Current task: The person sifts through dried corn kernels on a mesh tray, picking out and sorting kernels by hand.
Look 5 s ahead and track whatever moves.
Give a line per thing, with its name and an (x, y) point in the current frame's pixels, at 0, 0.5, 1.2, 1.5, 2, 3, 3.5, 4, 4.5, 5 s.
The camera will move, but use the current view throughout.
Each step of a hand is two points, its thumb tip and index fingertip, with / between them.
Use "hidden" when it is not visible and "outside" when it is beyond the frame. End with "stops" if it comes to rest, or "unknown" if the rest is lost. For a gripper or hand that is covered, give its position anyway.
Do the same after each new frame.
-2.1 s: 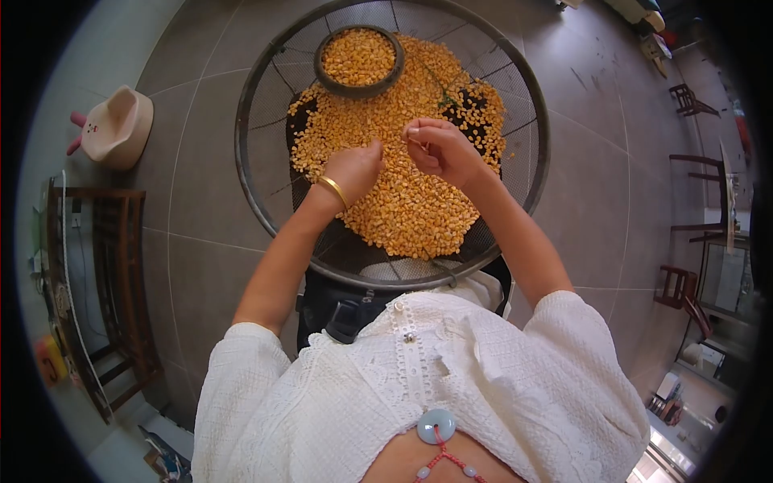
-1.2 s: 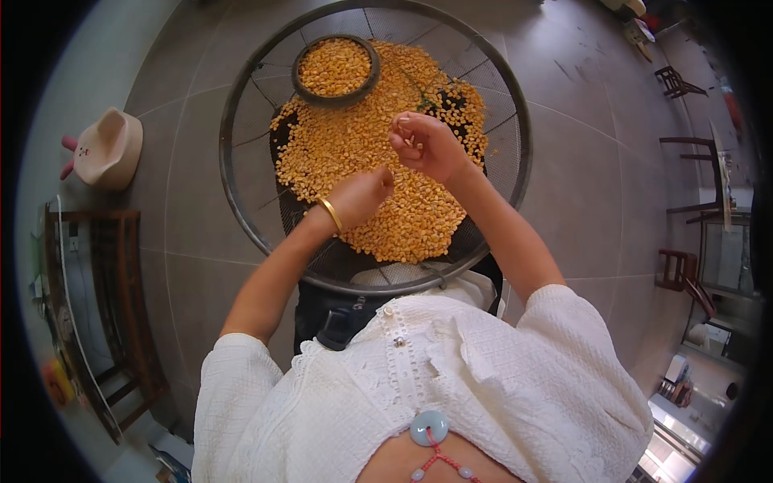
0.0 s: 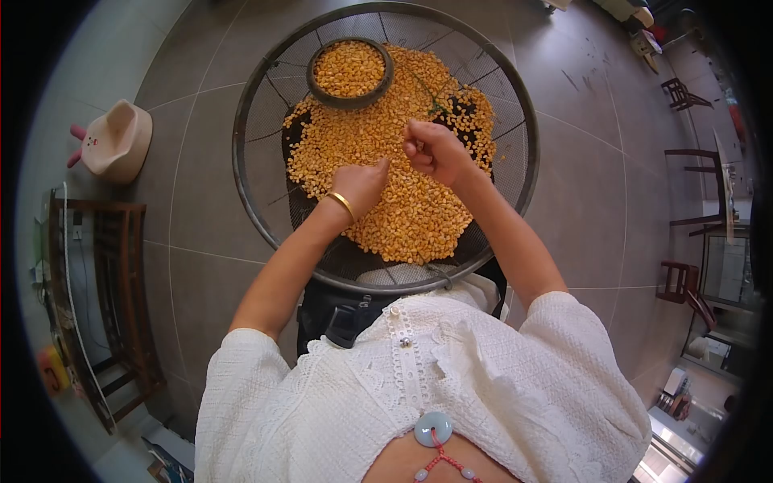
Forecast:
handful of yellow corn kernels: (349, 153) (352, 157) (354, 157) (354, 157) (347, 154) (330, 146) (326, 145) (321, 143) stops
small bunch of yellow corn kernels: (419, 145) hidden hidden hidden hidden (407, 157) hidden hidden hidden hidden
left hand: (382, 180)/(378, 170) (361, 136)/(363, 145) (370, 179)/(369, 170) (367, 139)/(368, 146) (394, 172)/(386, 171) (331, 116)/(338, 130) (364, 145)/(356, 146) (360, 140)/(357, 137) (317, 121)/(321, 124) (375, 161)/(367, 154)
right hand: (414, 116)/(414, 133) (382, 160)/(391, 160) (402, 171)/(408, 165) (397, 150)/(399, 153) (398, 145)/(402, 153) (396, 137)/(397, 150) (377, 188)/(379, 181) (395, 132)/(391, 143) (376, 150)/(381, 147) (388, 127)/(391, 142)

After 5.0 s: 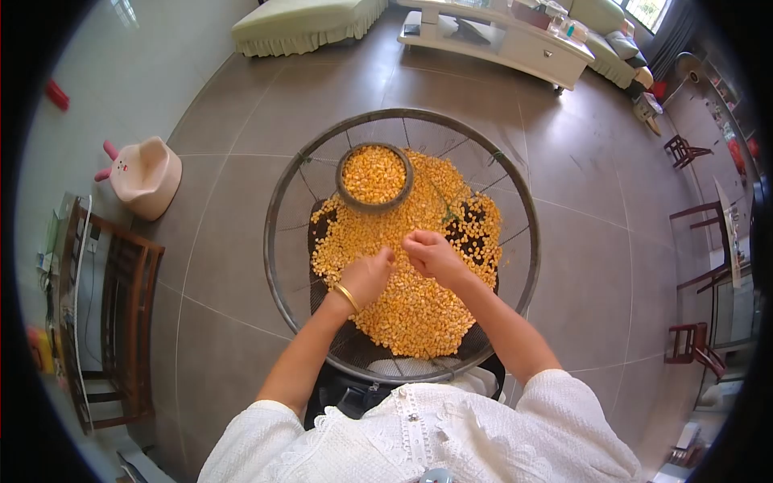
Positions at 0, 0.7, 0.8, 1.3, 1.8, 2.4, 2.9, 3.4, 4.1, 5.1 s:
handful of yellow corn kernels: (347, 247) (352, 250) (348, 252) hidden hidden (347, 256) (352, 258) (357, 261) hidden (383, 276)
left hand: (392, 266)/(385, 259) (354, 230)/(359, 237) (348, 225)/(357, 236) (384, 263)/(380, 259) (393, 274)/(387, 271) (351, 230)/(355, 240) (384, 271)/(377, 268) (368, 240)/(372, 248) (380, 244)/(380, 245) (389, 250)/(397, 261)
right hand: (406, 238)/(407, 251) (390, 284)/(399, 278) (387, 273)/(396, 272) (389, 281)/(393, 274) (423, 226)/(420, 238) (386, 286)/(390, 278) (418, 228)/(416, 242) (412, 242)/(416, 252) (400, 252)/(404, 254) (424, 223)/(419, 233)

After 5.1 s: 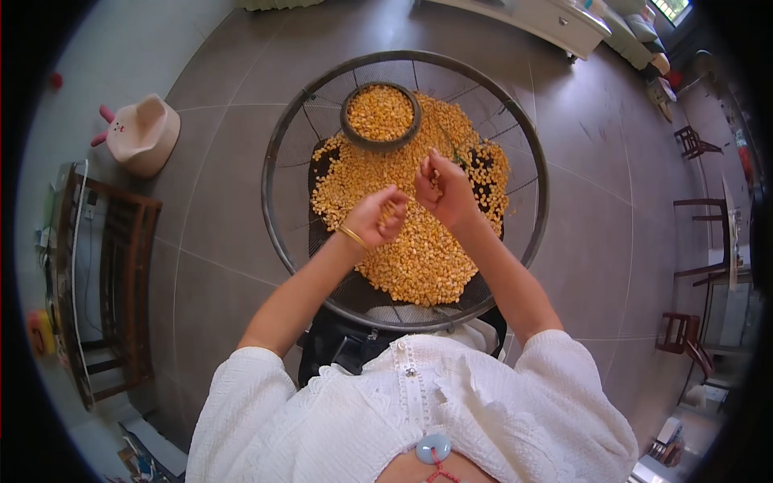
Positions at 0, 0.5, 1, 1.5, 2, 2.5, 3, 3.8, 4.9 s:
left hand: (393, 188)/(401, 199) (399, 174)/(407, 184) (378, 70)/(390, 80) (387, 197)/(391, 196) (383, 223)/(382, 219) (374, 197)/(373, 196) (396, 218)/(390, 212) (373, 194)/(377, 198) (375, 174)/(377, 192)
right hand: (432, 159)/(427, 169) (435, 162)/(424, 180) (463, 143)/(451, 158) (398, 230)/(395, 223) (408, 191)/(413, 205) (390, 242)/(388, 234) (417, 171)/(421, 193) (393, 214)/(394, 212) (435, 172)/(431, 175)

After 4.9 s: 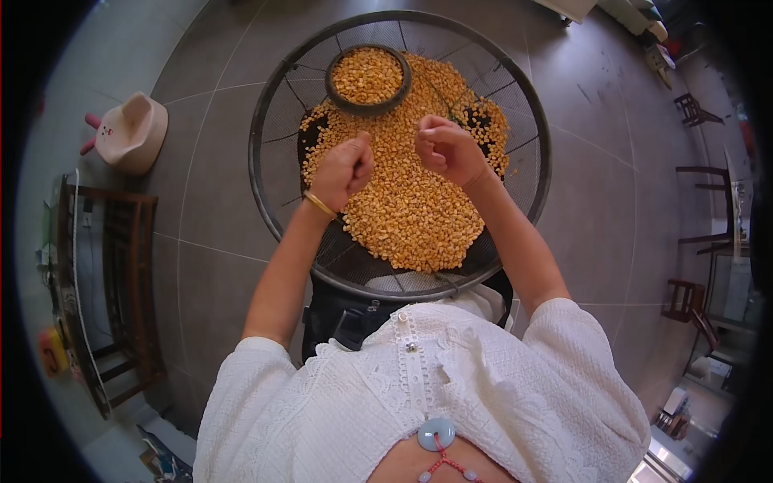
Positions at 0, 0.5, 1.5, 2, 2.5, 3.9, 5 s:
left hand: (363, 137)/(367, 155) (383, 171)/(379, 168) (361, 141)/(366, 151) (389, 174)/(383, 169) (381, 157)/(380, 161) (380, 152)/(374, 147) (383, 162)/(375, 159)
right hand: (428, 130)/(424, 133) (396, 179)/(398, 170) (392, 180)/(396, 173) (404, 172)/(405, 168) (417, 174)/(420, 166) (395, 142)/(395, 154) (413, 164)/(421, 160)

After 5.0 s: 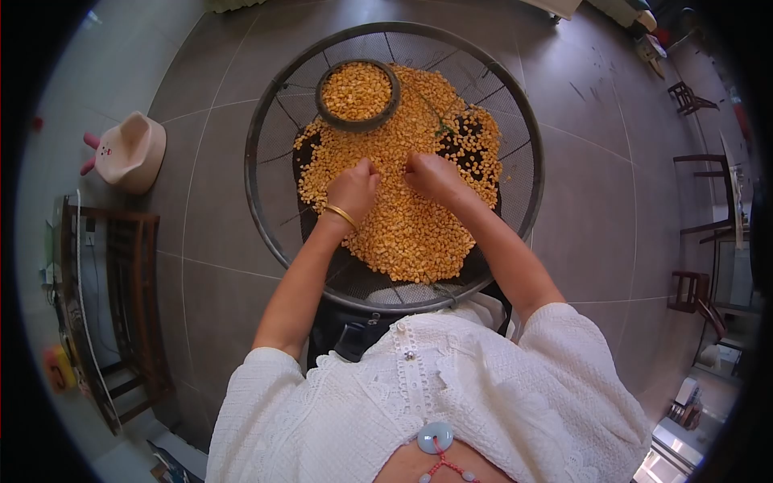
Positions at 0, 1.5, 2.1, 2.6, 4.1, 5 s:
left hand: (376, 176)/(369, 174) (357, 152)/(362, 160) (413, 195)/(405, 192) (415, 207)/(410, 200) (427, 203)/(427, 194) (420, 180)/(417, 193)
right hand: (407, 177)/(414, 172) (411, 172)/(417, 169) (436, 120)/(434, 129) (429, 178)/(432, 176) (456, 145)/(455, 158) (431, 178)/(432, 181)

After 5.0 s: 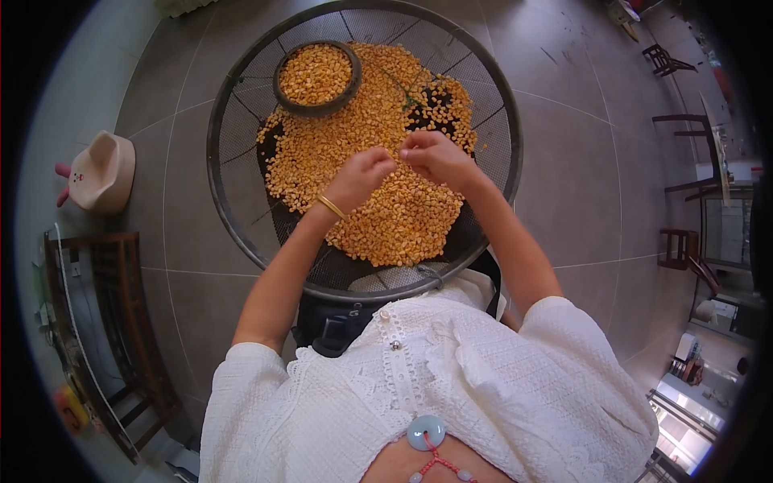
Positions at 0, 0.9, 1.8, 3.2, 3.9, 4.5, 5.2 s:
left hand: (389, 158)/(388, 172) (342, 128)/(348, 140) (370, 164)/(367, 160) (348, 135)/(352, 141) (381, 168)/(377, 161) (346, 127)/(349, 136) (366, 161)/(358, 157)
right hand: (402, 154)/(403, 157) (392, 172)/(396, 169) (384, 148)/(391, 144) (384, 169)/(393, 166) (395, 120)/(393, 137) (371, 151)/(372, 160) (385, 137)/(377, 144)

